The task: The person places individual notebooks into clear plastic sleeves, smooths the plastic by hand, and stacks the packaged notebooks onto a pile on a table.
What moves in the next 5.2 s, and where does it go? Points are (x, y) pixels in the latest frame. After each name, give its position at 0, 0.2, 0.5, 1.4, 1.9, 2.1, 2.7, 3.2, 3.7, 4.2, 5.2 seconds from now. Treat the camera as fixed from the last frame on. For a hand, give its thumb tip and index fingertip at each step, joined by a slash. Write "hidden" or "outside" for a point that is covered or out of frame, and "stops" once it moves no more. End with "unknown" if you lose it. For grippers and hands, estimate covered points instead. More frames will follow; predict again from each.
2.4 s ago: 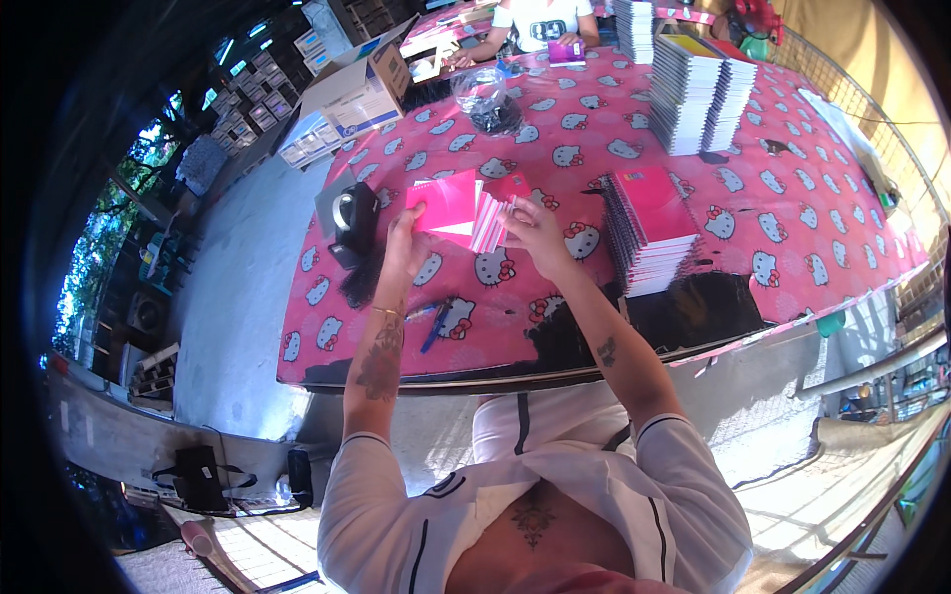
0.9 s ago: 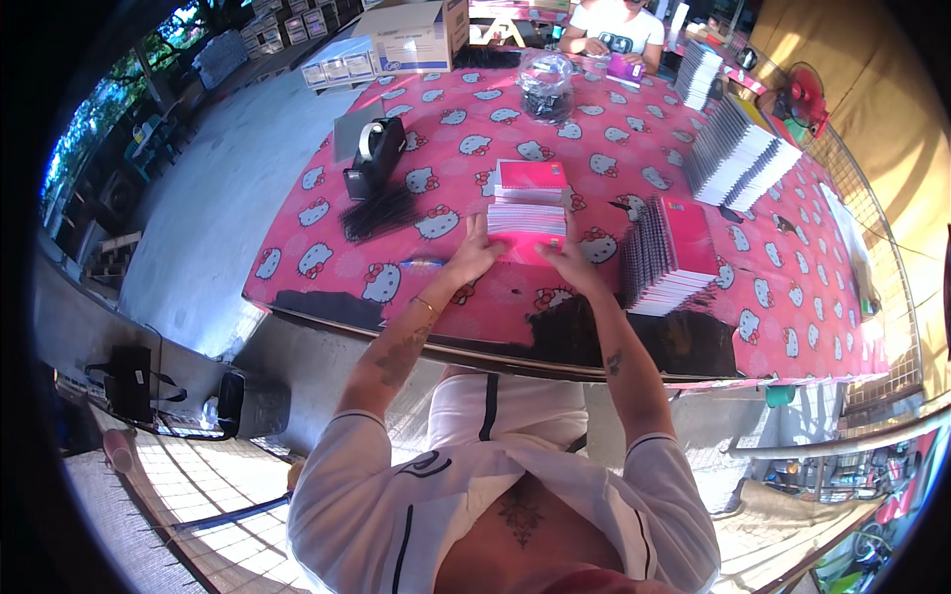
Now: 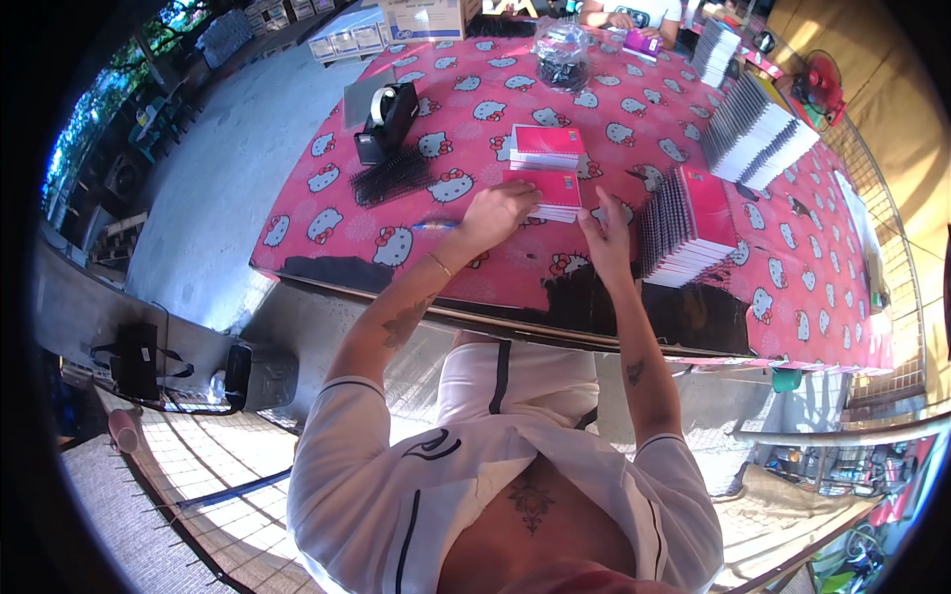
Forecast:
pink notebook: (547, 187) (553, 187) (538, 141) (551, 262) (554, 263) (555, 265) (554, 266) (553, 273) stops
left hand: (534, 211)/(540, 194) (530, 199)/(537, 188) (497, 149)/(506, 140) (415, 174)/(413, 158) (519, 249)/(519, 230) (521, 247)/(515, 237) (507, 250)/(509, 234) (521, 257)/(525, 237) (528, 253)/(520, 224) (518, 251)/(521, 234) (536, 284)/(537, 242)
right hand: (581, 214)/(596, 194) (529, 256)/(535, 234) (513, 240)/(520, 215) (568, 271)/(567, 253) (566, 270)/(561, 255) (567, 270)/(562, 256) (567, 271)/(562, 256) (565, 276)/(559, 260) (561, 280)/(560, 263) (563, 277)/(558, 260) (553, 286)/(548, 267)

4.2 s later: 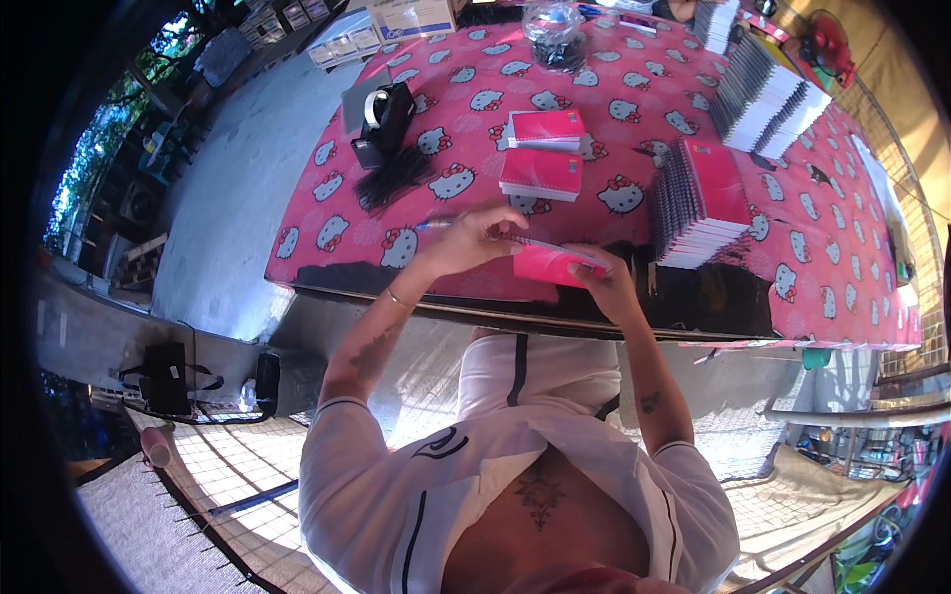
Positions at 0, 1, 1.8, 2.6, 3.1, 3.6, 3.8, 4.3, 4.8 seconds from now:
pink notebook: (557, 264) (556, 266) (541, 264) (573, 274) (586, 278) (717, 181) stops
pink notebook: hidden hidden hidden hidden hidden hidden hidden (570, 243) (557, 263)
left hand: (521, 244)/(524, 225) (544, 275)/(542, 233) (569, 320)/(561, 261) (576, 272)/(579, 257) (575, 268)/(585, 253) (680, 185)/(699, 185) (657, 180)/(675, 171) (541, 247)/(557, 225) (409, 179)/(409, 167)
right hand: (571, 267)/(566, 248) (562, 276)/(556, 257) (560, 274)/(555, 251) (599, 271)/(593, 257) (611, 265)/(621, 255) (717, 221)/(741, 194) (739, 232)/(766, 210) (591, 251)/(606, 216) (571, 262)/(574, 241)

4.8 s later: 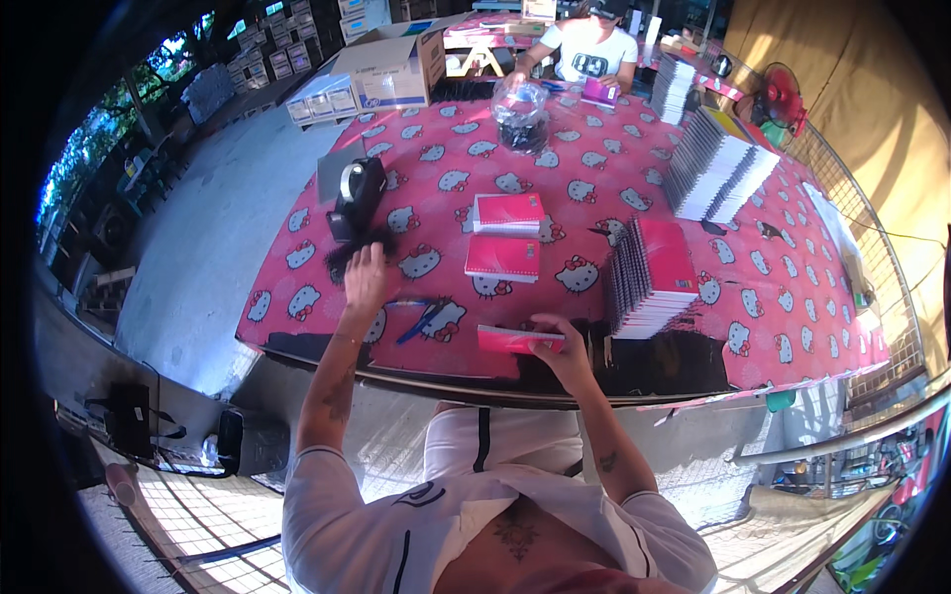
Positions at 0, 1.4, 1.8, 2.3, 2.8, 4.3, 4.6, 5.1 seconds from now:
left hand: (380, 257)/(380, 245) (491, 332)/(494, 316) (489, 337)/(495, 312) (517, 354)/(501, 301) (531, 345)/(507, 287) (536, 378)/(523, 322) (541, 392)/(532, 340) (534, 357)/(533, 345)
right hand: (531, 340)/(534, 321) (540, 348)/(535, 330) (538, 352)/(533, 334) (540, 344)/(540, 324) (535, 348)/(533, 324) (523, 355)/(516, 335) (524, 356)/(519, 338) (543, 361)/(540, 343)

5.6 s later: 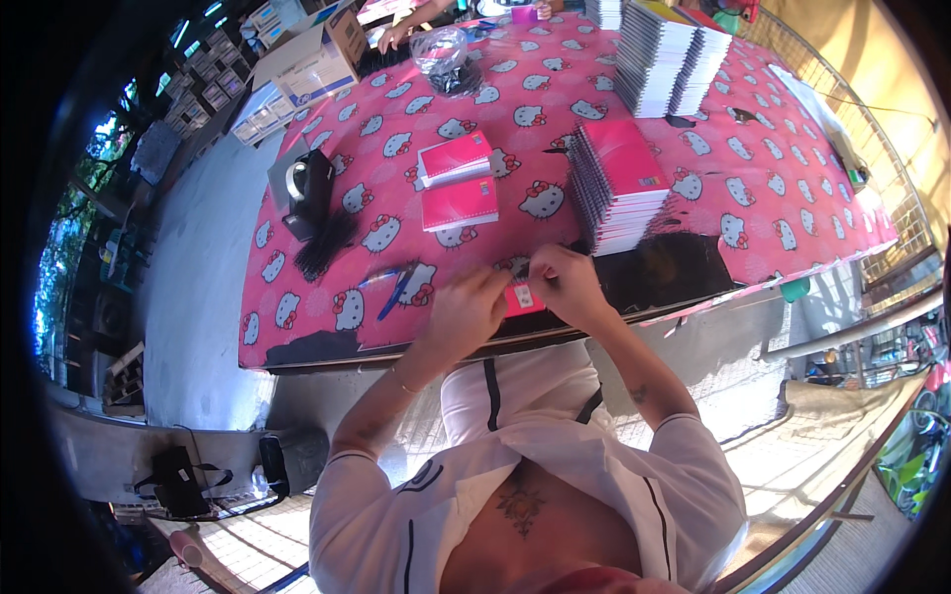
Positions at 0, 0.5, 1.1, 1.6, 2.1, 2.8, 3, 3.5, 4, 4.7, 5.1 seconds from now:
pink notebook: (517, 298) (627, 135) (627, 157) stops
pink notebook: hidden hidden (462, 200) (500, 272) (492, 281) (493, 281) (487, 279) (495, 281) (512, 283) (506, 292) (509, 290)
left hand: (501, 288)/(504, 268) (622, 120)/(618, 98) (455, 231)/(463, 213) (342, 246)/(334, 242) (430, 286)/(432, 275) (441, 283)/(437, 267) (451, 284)/(450, 268) (475, 282)/(460, 244) (504, 307)/(473, 256) (488, 285)/(480, 281) (503, 301)/(486, 266)
right hand: (533, 275)/(537, 256) (650, 156)/(655, 128) (525, 253)/(524, 216) (511, 274)/(515, 250) (504, 283)/(501, 269) (506, 283)/(498, 270) (506, 282)/(500, 269) (510, 280)/(504, 265) (513, 276)/(507, 260) (513, 294)/(506, 278) (513, 294)/(504, 278)

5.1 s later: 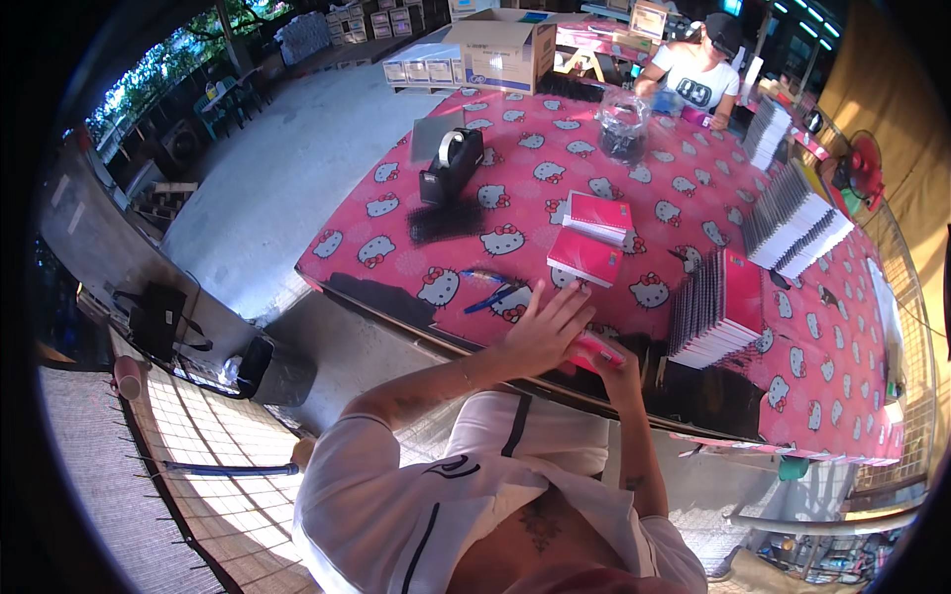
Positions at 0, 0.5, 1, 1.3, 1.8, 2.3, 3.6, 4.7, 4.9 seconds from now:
pink notebook: (590, 349) (589, 348) (575, 338) (582, 341) (584, 343) (585, 348) (594, 357) (739, 289) (738, 286)
left hand: (581, 355)/(584, 319) (578, 359)/(582, 313) (577, 381)/(579, 325) (576, 366)/(587, 328) (581, 384)/(586, 327) (584, 382)/(595, 334) (590, 357)/(595, 342) (728, 280)/(721, 266) (727, 276)/(710, 255)
right hand: (590, 354)/(589, 337) (584, 349)/(585, 332) (581, 350)/(582, 328) (579, 347)/(581, 327) (577, 349)/(579, 329) (573, 355)/(575, 334) (608, 359)/(611, 355) (771, 285)/(762, 270) (757, 277)/(748, 262)

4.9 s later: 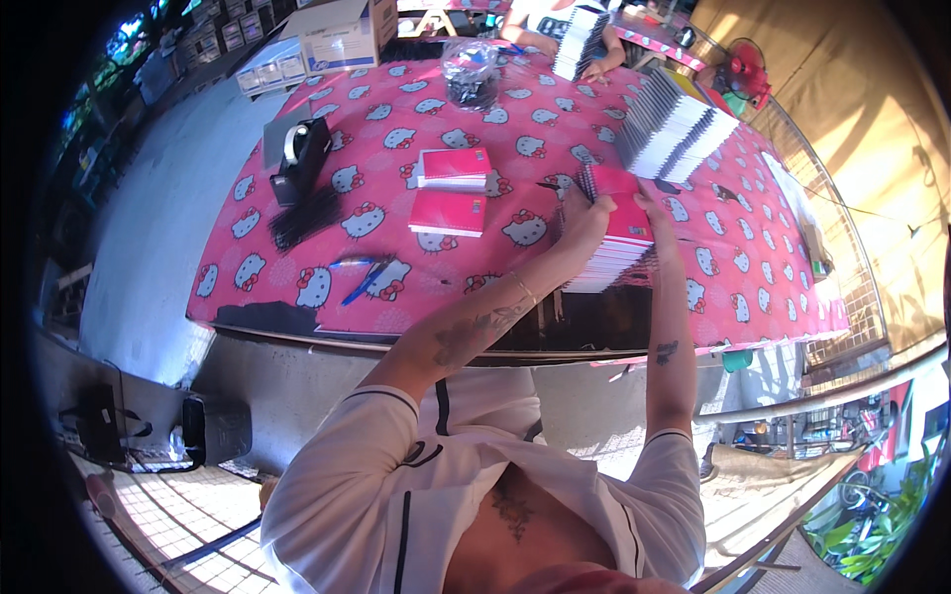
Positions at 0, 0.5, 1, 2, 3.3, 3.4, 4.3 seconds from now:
pink notebook: hidden (459, 209) (483, 284) (482, 283) (483, 307) (493, 293) (483, 301)
left hand: (607, 198)/(585, 181) (444, 237)/(457, 216) (324, 226)/(325, 212) (426, 262)/(424, 258) (480, 303)/(459, 244) (483, 316)/(466, 256) (487, 323)/(472, 268)
right hand: (639, 192)/(627, 180) (594, 284)/(598, 239) (493, 286)/(497, 266) (492, 289)/(486, 274) (490, 302)/(486, 280) (492, 301)/(487, 279) (482, 312)/(475, 288)

